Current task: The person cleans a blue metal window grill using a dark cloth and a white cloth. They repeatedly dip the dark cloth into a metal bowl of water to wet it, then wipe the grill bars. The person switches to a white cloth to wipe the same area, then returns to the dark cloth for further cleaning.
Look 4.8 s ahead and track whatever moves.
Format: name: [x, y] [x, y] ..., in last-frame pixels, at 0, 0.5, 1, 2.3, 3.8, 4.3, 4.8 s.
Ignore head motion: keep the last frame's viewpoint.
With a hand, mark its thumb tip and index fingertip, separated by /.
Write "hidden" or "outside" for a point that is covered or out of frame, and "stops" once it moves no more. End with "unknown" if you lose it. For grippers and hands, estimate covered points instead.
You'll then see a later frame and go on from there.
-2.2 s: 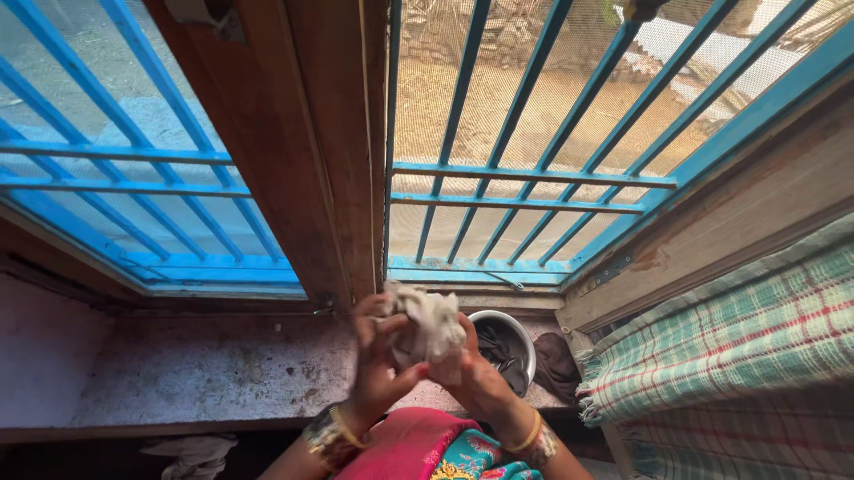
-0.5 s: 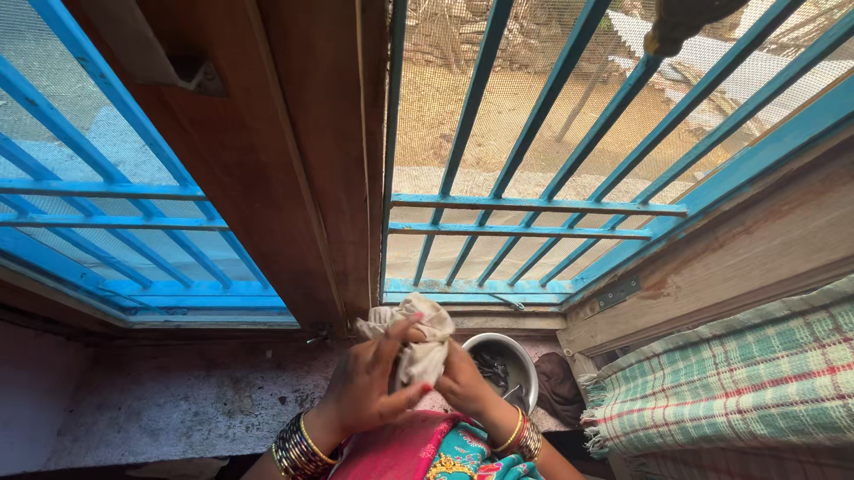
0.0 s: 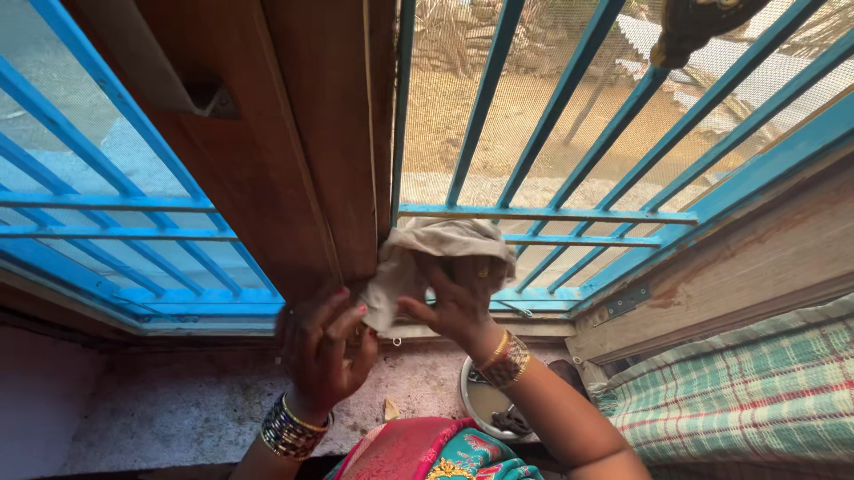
white cloth: [434, 256] [460, 246] [454, 253] [459, 259] [525, 266] [522, 264] [579, 286]
left hand: [368, 329]/[357, 310] [381, 294]/[366, 275] [381, 294]/[367, 276] [413, 339]/[413, 326] [450, 288]/[448, 244] [485, 280]/[487, 233] [501, 296]/[488, 240]
right hand: [403, 294]/[424, 254] [406, 247]/[410, 231] [413, 272]/[417, 255] [422, 260]/[430, 258] [496, 245]/[504, 230] [491, 252]/[504, 242] [550, 276]/[598, 272]

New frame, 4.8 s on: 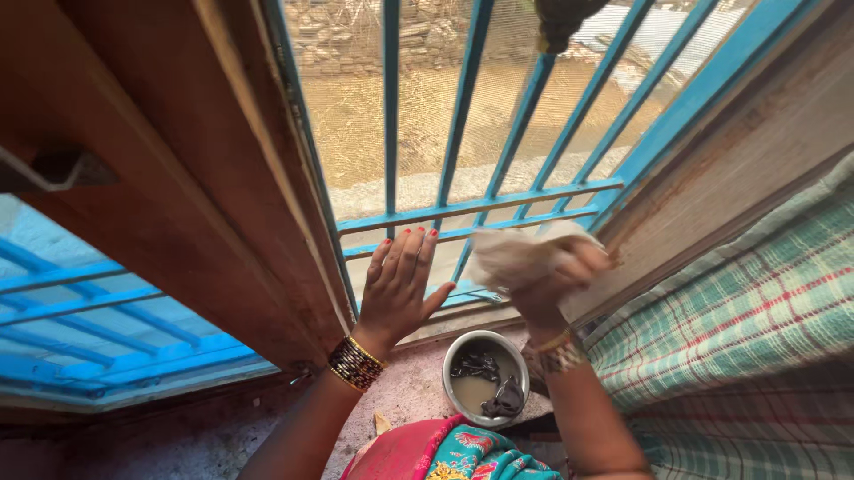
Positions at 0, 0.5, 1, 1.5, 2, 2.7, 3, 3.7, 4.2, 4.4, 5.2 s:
white cloth: [523, 256] [489, 247] [540, 238] [523, 235] [521, 322] [558, 232] [507, 263] [533, 260] [421, 296] [532, 248] [506, 264]
left hand: [455, 281]/[429, 230] [446, 271]/[426, 225] [440, 272]/[429, 226] [434, 267]/[426, 229] [436, 265]/[429, 226] [436, 263]/[429, 228] [438, 263]/[432, 225] [410, 309]/[416, 275] [350, 300]/[322, 276] [344, 298]/[324, 278] [340, 317]/[326, 281]
right hand: [496, 252]/[537, 239] [482, 239]/[492, 220] [547, 230]/[557, 222] [525, 214]/[528, 207] [584, 284]/[550, 267] [578, 228]/[586, 204] [560, 256]/[556, 230] [558, 260]/[548, 238] [445, 269]/[443, 249] [551, 241]/[570, 222] [536, 257]/[567, 235]

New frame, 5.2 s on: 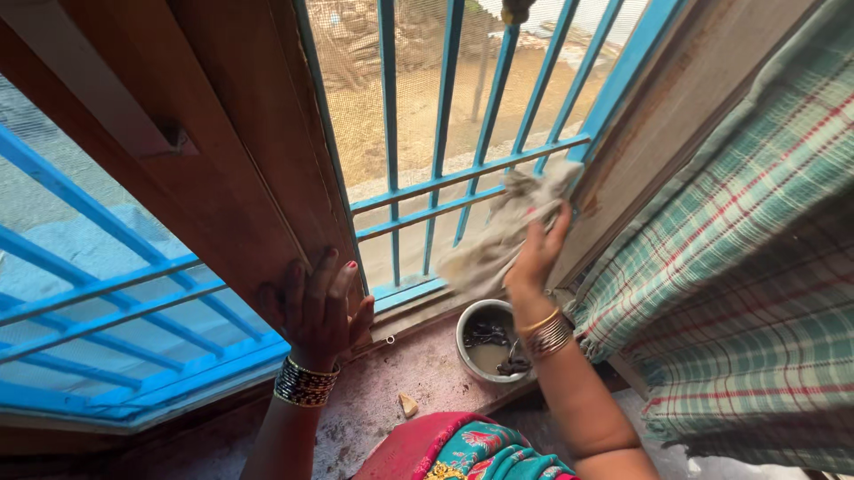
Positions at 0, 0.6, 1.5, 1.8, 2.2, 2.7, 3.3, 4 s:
white cloth: [507, 229] [486, 223] [346, 396] [310, 410] [295, 427] stops
dark wet cloth: [496, 341] [496, 341] [496, 341] [496, 341] [482, 330] [481, 340] [418, 368] [397, 375]
metal bowl: [495, 341] [495, 341] [495, 341] [495, 341] [495, 341] [495, 334] [427, 366] [411, 373]
left hand: [369, 297]/[349, 267] [376, 320]/[361, 284] [359, 420]/[368, 392] [328, 418]/[323, 389] [431, 376]/[429, 353] [478, 368]/[470, 353] [400, 411]/[401, 378] [385, 410]/[384, 386]
right hand: [532, 220]/[556, 196] [483, 228]/[481, 219] [468, 345]/[444, 334] [503, 339]/[492, 319] [486, 333]/[485, 322] [486, 358]/[498, 351] [434, 397]/[408, 375] [412, 406]/[391, 381]

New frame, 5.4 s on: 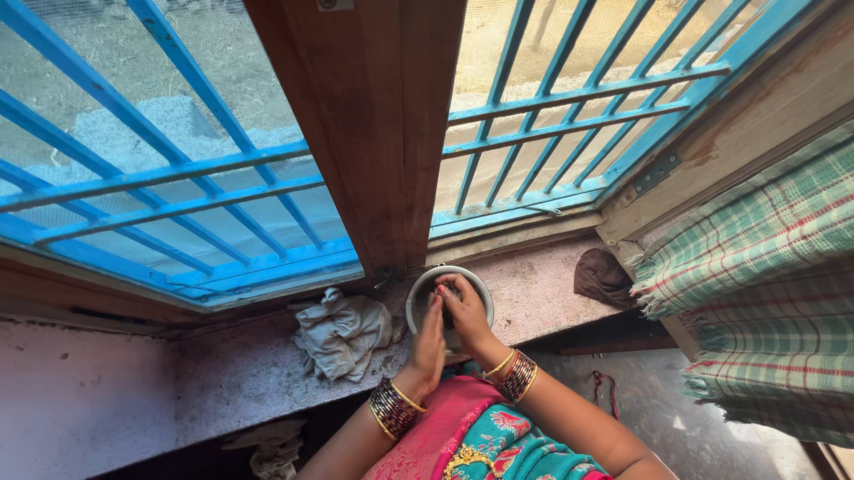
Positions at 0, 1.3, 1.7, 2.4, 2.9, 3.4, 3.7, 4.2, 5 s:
dark wet cloth: [447, 301] [442, 303] [479, 303] [485, 270] [514, 287] [551, 281] [519, 217] [463, 187] [464, 175]
left hand: [437, 304]/[437, 290] [438, 322]/[427, 294] [442, 305]/[443, 301] [429, 281]/[437, 271] [478, 285]/[485, 265] [472, 267]/[475, 257] [470, 218]/[463, 202] [430, 157]/[412, 137] [429, 159]/[412, 139]
right hand: [442, 290]/[437, 284] [451, 316]/[438, 296] [470, 325]/[480, 296] [536, 254]/[541, 252] [537, 295]/[528, 266] [591, 249]/[570, 241] [535, 210]/[515, 182] [470, 168]/[462, 157] [457, 170]/[467, 138]

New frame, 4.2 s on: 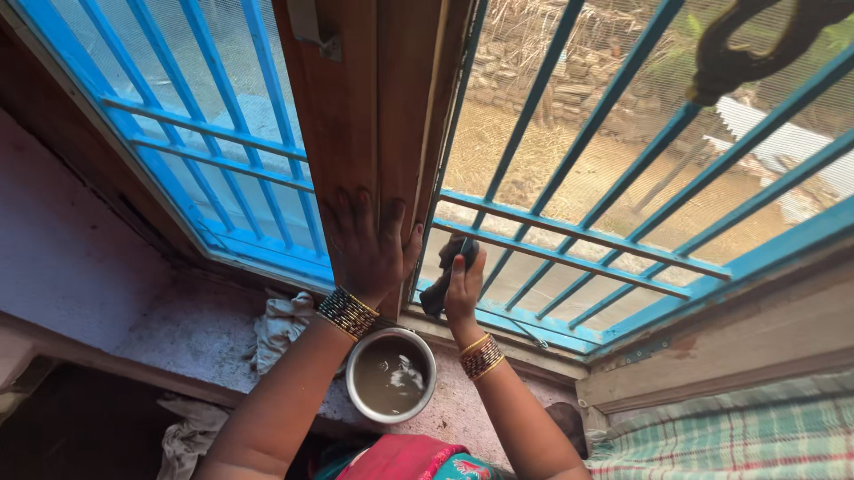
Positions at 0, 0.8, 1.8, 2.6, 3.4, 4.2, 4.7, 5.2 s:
left hand: [418, 228]/[397, 202] [417, 229]/[397, 204] [415, 262]/[411, 233] [473, 323]/[464, 280] [468, 320]/[452, 280] [461, 316]/[440, 273] [462, 314]/[446, 269] [464, 302]/[453, 257]
right hand: [460, 257]/[461, 246] [445, 252]/[468, 231] [453, 280]/[461, 263] [474, 289]/[481, 256] [464, 299]/[460, 280] [458, 298]/[469, 268] [454, 298]/[466, 268] [470, 297]/[475, 254]

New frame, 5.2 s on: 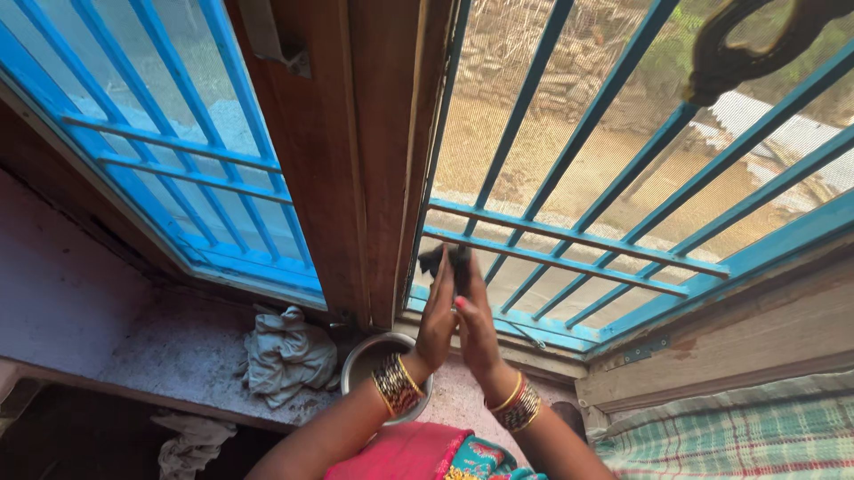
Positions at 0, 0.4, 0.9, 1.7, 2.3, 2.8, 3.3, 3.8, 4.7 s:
dark wet cloth: [448, 264] [445, 272] [443, 273] [452, 261] [450, 262] [444, 275] [439, 284] [441, 280] [456, 246]
left hand: [459, 305]/[446, 258] [468, 315]/[462, 273] [470, 310]/[453, 270] [447, 290]/[451, 255] [463, 310]/[458, 260] [471, 311]/[458, 271] [443, 297]/[439, 275] [439, 299]/[443, 274] [465, 294]/[462, 256]
right hand: [465, 300]/[469, 254] [478, 295]/[466, 256] [472, 288]/[455, 259] [480, 298]/[469, 259] [480, 287]/[468, 253] [499, 272]/[454, 252] [473, 291]/[448, 270] [460, 305]/[450, 280] [509, 265]/[463, 243]

